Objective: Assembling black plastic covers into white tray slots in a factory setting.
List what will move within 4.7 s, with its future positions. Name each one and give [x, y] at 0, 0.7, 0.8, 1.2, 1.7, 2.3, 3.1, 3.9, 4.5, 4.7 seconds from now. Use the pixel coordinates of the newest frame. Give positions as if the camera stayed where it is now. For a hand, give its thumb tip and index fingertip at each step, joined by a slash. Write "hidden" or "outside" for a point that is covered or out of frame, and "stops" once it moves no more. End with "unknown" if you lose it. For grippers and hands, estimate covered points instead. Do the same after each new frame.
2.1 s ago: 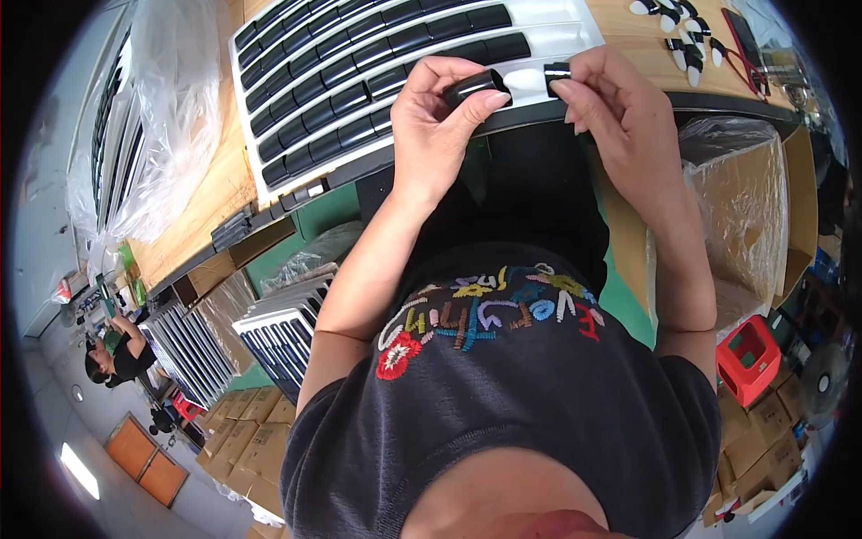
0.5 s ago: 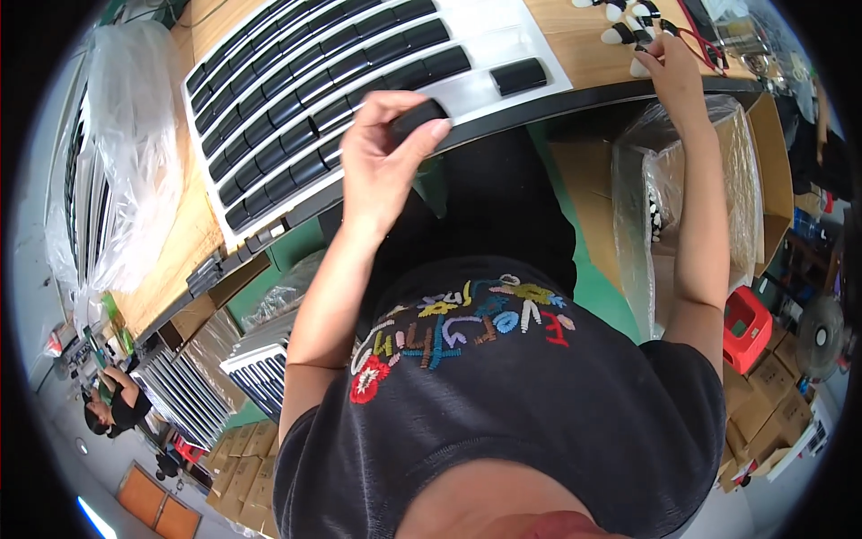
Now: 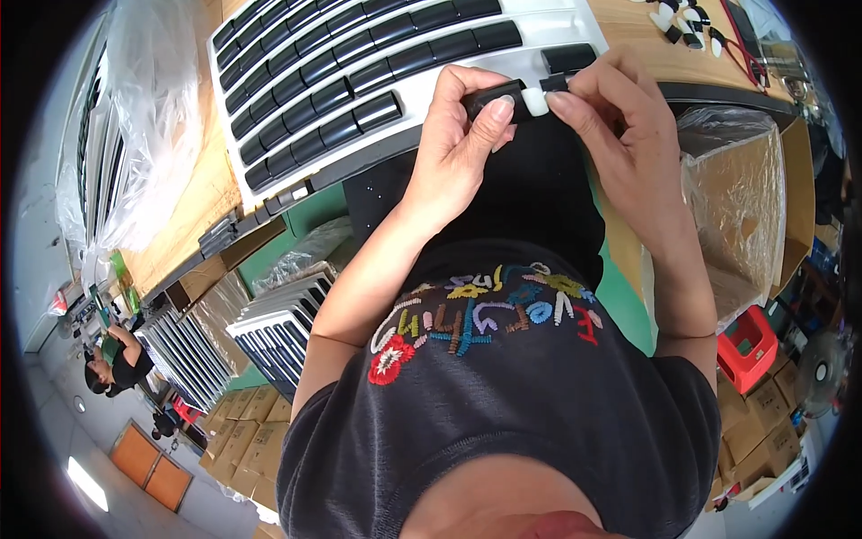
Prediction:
black plastic cover: [493, 104] [461, 156] [463, 142] [513, 67] stops
black plastic cover: [377, 112] [377, 112] [377, 112] [369, 92] [444, 102] [422, 145] [452, 88] [445, 89] stops
black plastic cover: [339, 129] [339, 129] [339, 129] [339, 129] [339, 129] [339, 129] [333, 106] [429, 124] [432, 156] [431, 175]
white-tipped black insert: [547, 94] [502, 153] [497, 136] hidden hidden hidden hidden hidden hidden hidden
white-tipped black insert: hidden hidden hidden hidden [606, 23] [489, 127] hidden hidden hidden hidden
white-tipped black insert: hidden hidden hidden hidden hidden hidden hidden [546, 50] [467, 147] [461, 168]
left hand: [505, 97]/[499, 85] [484, 163]/[470, 144] [480, 150]/[471, 133] [382, 116]/[390, 105] [444, 98]/[451, 81] [464, 144]/[457, 125] [346, 135]/[357, 118] [423, 124]/[432, 105] [441, 160]/[440, 138] [435, 180]/[437, 159]
right hand: [566, 90]/[583, 100] [498, 169]/[531, 181] [497, 148]/[527, 159] [606, 5]/[626, 11] [616, 25]/[623, 45] [498, 141]/[526, 155] [479, 72]/[508, 77] [566, 46]/[586, 68] [475, 161]/[506, 172] [468, 184]/[497, 195]

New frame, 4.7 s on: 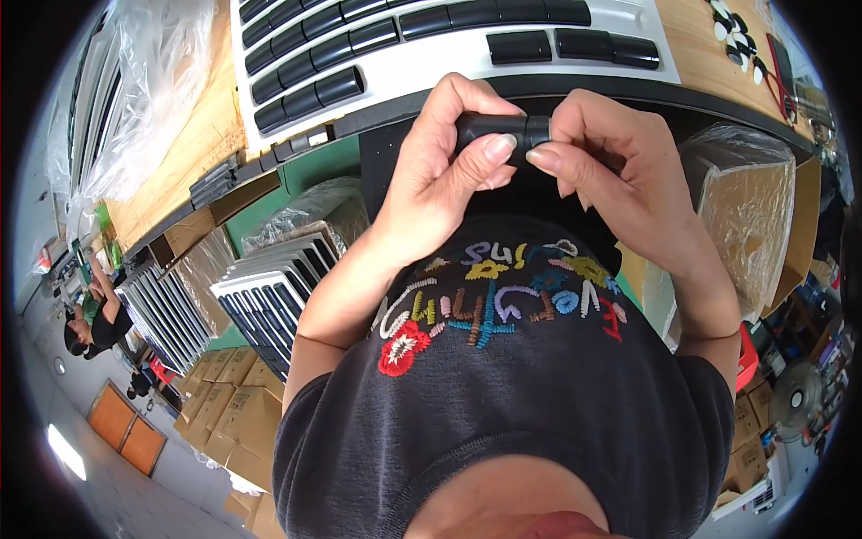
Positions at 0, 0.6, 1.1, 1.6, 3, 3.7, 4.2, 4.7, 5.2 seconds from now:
black plastic cover: [634, 51] [634, 51] [605, 45] hidden [511, 45] stops
black plastic cover: [583, 44] [583, 44] [552, 40] hidden [457, 51] stops
black plastic cover: [520, 47] [523, 45] [487, 43] [538, 126] [634, 49] stops
black plastic cover: [492, 133] [672, 54] [654, 50] [578, 41] stops
black plastic cover: [339, 85] [339, 85] [339, 85] [339, 85] [356, 81] [548, 66] [575, 121] [546, 124] [680, 57]
white-tipped black insert: hidden hidden hidden hidden hidden [619, 83] [617, 125] hidden hidden
left hand: [510, 138]/[510, 116] [501, 62]/[545, 43] [508, 52]/[490, 17] [540, 115]/[543, 99] [356, 74]/[350, 59] [554, 61]/[558, 49] [590, 120]/[594, 105] [565, 121]/[559, 106] [309, 105]/[316, 87]
right hand: [544, 150]/[572, 168] [692, 63]/[699, 79] [679, 53]/[690, 71] [542, 6]/[501, 58] [678, 46]/[685, 43] [650, 76]/[643, 70] [627, 3]/[543, 36] [572, 23]/[505, 57] [685, 51]/[700, 61]

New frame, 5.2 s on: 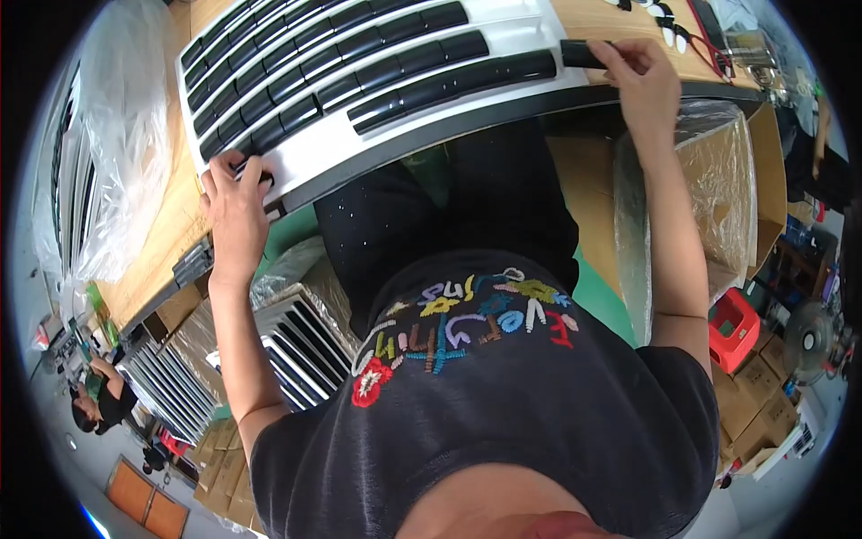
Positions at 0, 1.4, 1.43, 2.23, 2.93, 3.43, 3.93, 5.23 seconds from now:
black plastic cover: [423, 93] [423, 93] [423, 93] [423, 93] [423, 93] [349, 126] [296, 157] [296, 157]
black plastic cover: [374, 115] [374, 115] [374, 115] [374, 115] [374, 115] [306, 151] [262, 179] [262, 179]
black plastic cover: [529, 66] [529, 66] [529, 66] [529, 66] [529, 66] [446, 87] hidden [374, 117]
black plastic cover: [475, 77] [475, 77] [475, 77] [475, 77] [475, 77] [396, 105] [330, 138] [330, 138]
black plastic cover: [586, 54] [529, 66] [529, 66] [529, 66] [529, 66] [493, 74] [441, 88] [441, 88]
black plastic cover: [253, 175] [420, 97] [428, 94] [465, 199] [587, 53] [551, 60] [495, 75] [495, 75]
black plastic cover: [226, 206] [226, 206] [226, 206] [226, 206] [225, 183] [257, 180] [433, 108] [478, 164]
white-tipped black insert: hidden [517, 6] [510, 19] [526, 184] hidden hidden hidden hidden
left hand: [259, 187]/[261, 170] [429, 89]/[438, 76] [428, 88]/[436, 75] [501, 193]/[494, 170] [235, 205]/[246, 178] [255, 176]/[234, 161] [426, 109]/[434, 87] [489, 156]/[488, 145]
right hand: [588, 46]/[608, 50] [548, 8]/[546, 6] [533, 30]/[529, 28] [465, 81]/[438, 132] [606, 47]/[608, 39] [552, 53]/[567, 58] outside [487, 65]/[447, 108]

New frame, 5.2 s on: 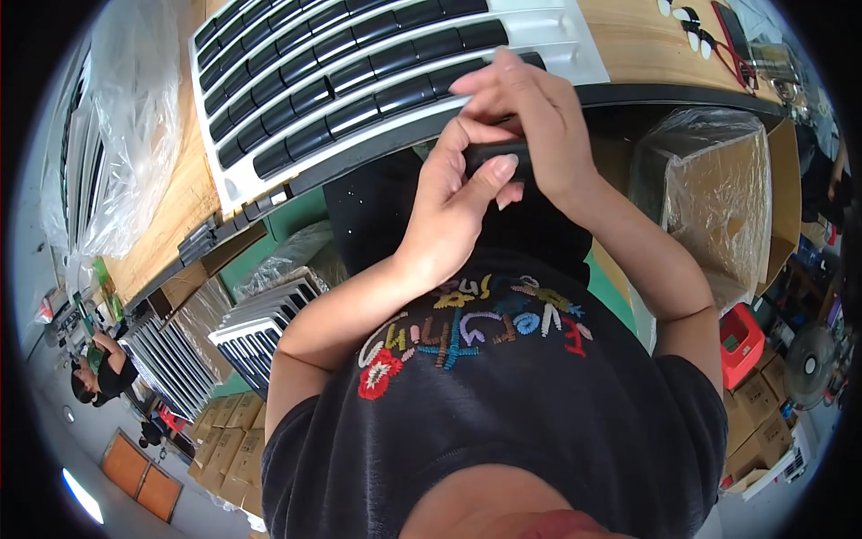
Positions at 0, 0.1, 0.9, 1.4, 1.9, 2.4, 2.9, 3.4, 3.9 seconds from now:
black plastic cover: [496, 159] [495, 123] [545, 61] stops
black plastic cover: [482, 35] [482, 35] [485, 20] [482, 62] [482, 88] [519, 129] [514, 129] [599, 55] [575, 55]
white-tipped black insert: hidden hidden [666, 1] [551, 56] [529, 84] [563, 128] hidden hidden hidden
left hand: [508, 151]/[507, 140] [503, 124]/[502, 114] [492, 34]/[500, 18] [507, 70]/[494, 45] [502, 91]/[498, 66] [538, 131]/[541, 107] [524, 129]/[525, 111] [444, 40]/[467, 31] [443, 43]/[452, 38]
right hand: [511, 57]/[467, 99] [539, 74]/[502, 82] outside [560, 59]/[583, 68] [532, 85]/[558, 89] outside/[503, 58] [547, 66]/[514, 74] [607, 47]/[619, 54] [602, 45]/[601, 60]

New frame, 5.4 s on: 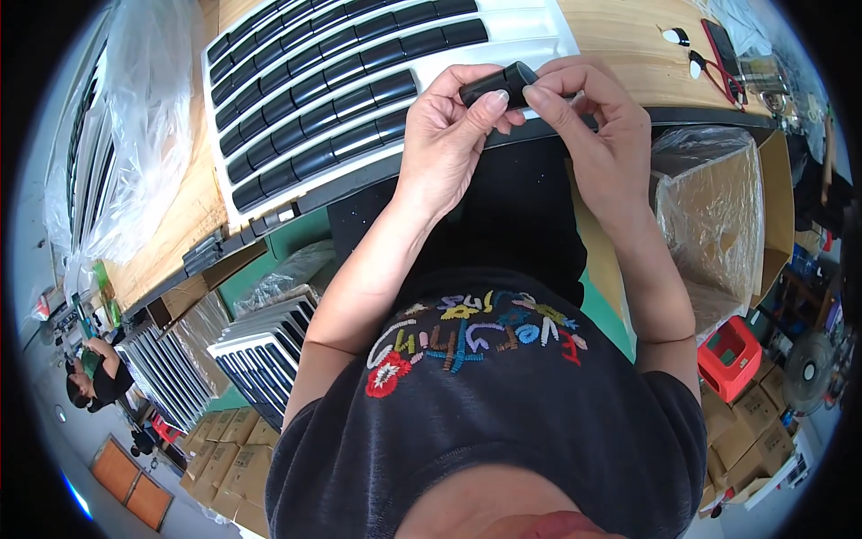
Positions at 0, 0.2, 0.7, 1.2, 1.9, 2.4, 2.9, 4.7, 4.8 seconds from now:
black plastic cover: [492, 89] [498, 119] [506, 199] [551, 47] [535, 56] stops
black plastic cover: [395, 86] [395, 86] [395, 86] [401, 58] [452, 84] [461, 127] [447, 103] [455, 71] [455, 71]
black plastic cover: [354, 102] [354, 102] [354, 102] [354, 102] [354, 102] [354, 102] [354, 102] [432, 167] [430, 171]
white-tipped black insert: [523, 80] [540, 116] hidden hidden hidden hidden hidden hidden hidden
white-tipped black insert: [676, 36] [676, 36] [676, 36] [676, 36] [590, 37] [507, 122] hidden hidden hidden
white-tipped black insert: [696, 65] [696, 65] [696, 65] [696, 65] [696, 65] [696, 65] [696, 65] [468, 160] [464, 162]
left hand: [499, 93]/[503, 70] [508, 121]/[519, 105] [522, 200]/[528, 177] [406, 80]/[432, 58] [454, 81]/[462, 68] [478, 125]/[476, 113] [449, 110]/[441, 88] [455, 171]/[446, 151] [452, 173]/[442, 152]
right hand: [544, 92]/[543, 90] [583, 42]/[545, 66] [511, 83]/[461, 154] [558, 36]/[570, 32] [599, 40]/[604, 55] [512, 141]/[539, 153] [479, 101]/[502, 109] [474, 182]/[506, 188] [470, 184]/[503, 189]

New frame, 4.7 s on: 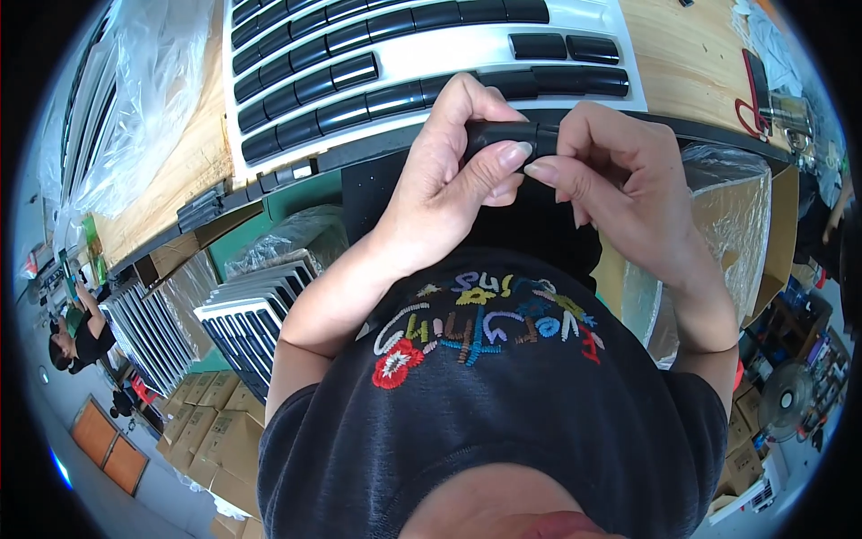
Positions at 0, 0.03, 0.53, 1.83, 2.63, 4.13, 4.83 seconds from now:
black plastic cover: [500, 140] [497, 143] [484, 38] [533, 43] [533, 43] [535, 239] [499, 41]
black plastic cover: [354, 71] [354, 71] [356, 52] [483, 49] [498, 169] [417, 54] [417, 54]
white-tipped black insert: hidden hidden hidden [576, 47] [539, 166] hidden hidden
left hand: [524, 149]/[513, 125] [520, 150]/[510, 126] [371, 68]/[390, 46] [492, 55]/[489, 45] [515, 172]/[525, 148] [555, 263]/[566, 218] [344, 64]/[355, 47]
right hand: [540, 164]/[570, 176] [536, 165]/[567, 177] [510, 33]/[527, 51] [609, 35]/[584, 15] [487, 34]/[425, 101] [465, 111]/[428, 189] [506, 28]/[516, 21]

